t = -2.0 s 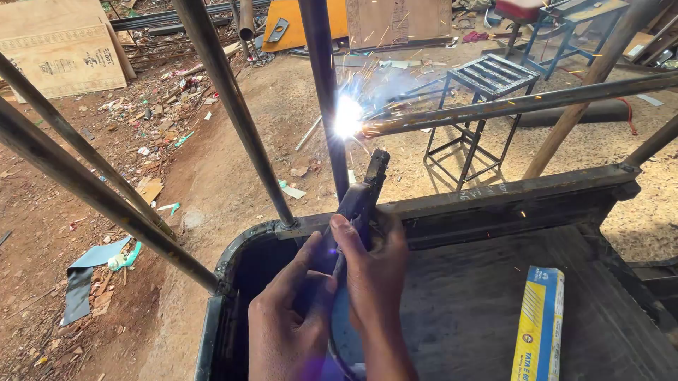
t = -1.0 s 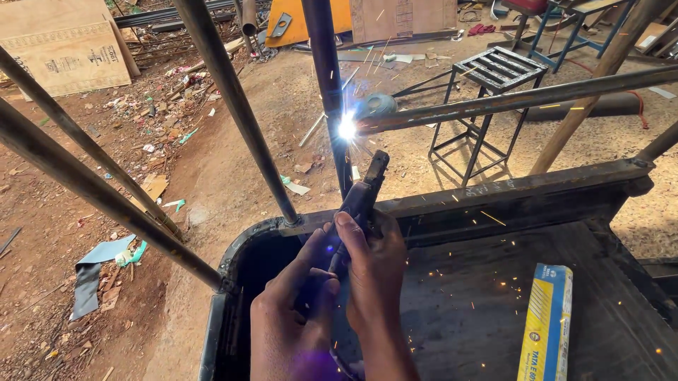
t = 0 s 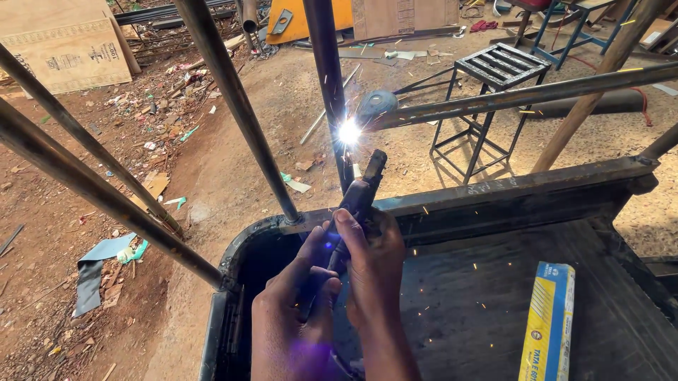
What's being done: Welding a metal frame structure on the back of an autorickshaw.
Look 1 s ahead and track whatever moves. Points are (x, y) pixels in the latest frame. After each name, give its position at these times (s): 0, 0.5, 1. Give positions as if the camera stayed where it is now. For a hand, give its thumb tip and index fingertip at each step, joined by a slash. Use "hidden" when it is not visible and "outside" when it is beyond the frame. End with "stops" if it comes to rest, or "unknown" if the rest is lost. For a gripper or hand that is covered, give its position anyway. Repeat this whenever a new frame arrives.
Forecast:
left hand: (332, 288)/(317, 222) (328, 289)/(316, 219) (347, 302)/(327, 225)
right hand: (342, 213)/(348, 210) (339, 214)/(348, 207) (356, 211)/(358, 210)

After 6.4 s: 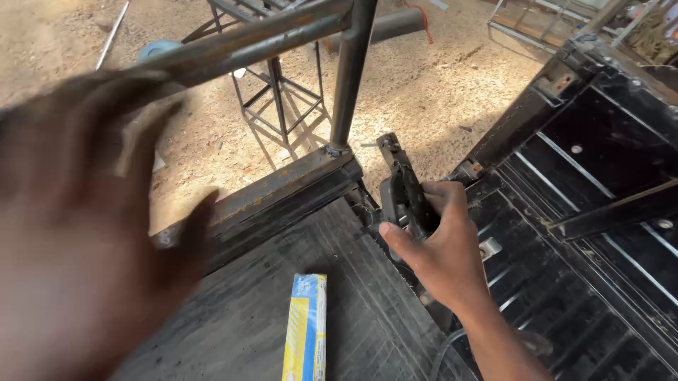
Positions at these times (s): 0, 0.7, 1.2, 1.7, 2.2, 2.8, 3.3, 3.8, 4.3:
black welding electrode holder: (404, 190) (371, 182) (366, 176) (362, 173) (360, 171) (359, 172) stops
left hand: (230, 192)/(214, 117) (355, 259)/(349, 232) (355, 246)/(346, 218) (348, 237)/(341, 213) (348, 237)/(343, 213) (346, 234)/(344, 213) (342, 233)/(340, 213) stops
right hand: (387, 225)/(422, 191) (352, 213)/(385, 186) (344, 206)/(381, 179) (335, 204)/(376, 177) (335, 205)/(375, 175) (336, 205)/(377, 175) (332, 205)/(373, 177) (334, 203)/(374, 179) (337, 199)/(371, 175)

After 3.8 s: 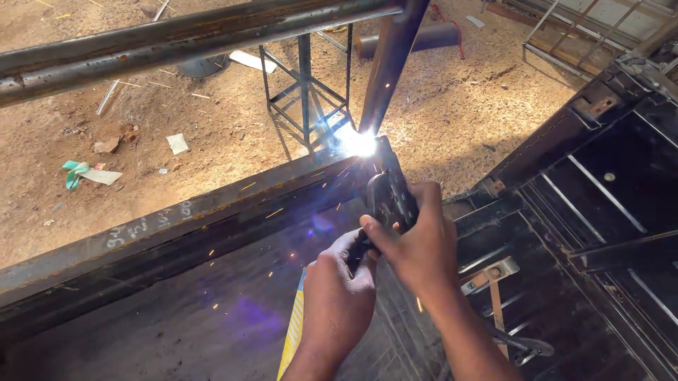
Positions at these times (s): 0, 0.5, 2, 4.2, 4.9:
black welding electrode holder: (390, 190) (388, 190) (388, 189) (429, 291) (442, 291)
yellow and blue electrode box: (293, 331) (293, 331) (293, 331) hidden outside
right hand: (364, 219)/(406, 199) (368, 216)/(403, 195) (365, 208)/(405, 192) (417, 317)/(436, 279) unknown

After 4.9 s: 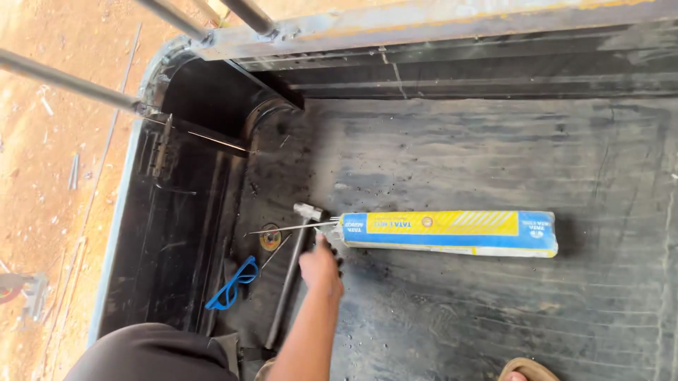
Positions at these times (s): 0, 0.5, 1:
long welding rod: (293, 228) (282, 227) (246, 145)
left hand: (324, 235)/(328, 248) (275, 233)/(281, 243) (302, 181)/(300, 174)

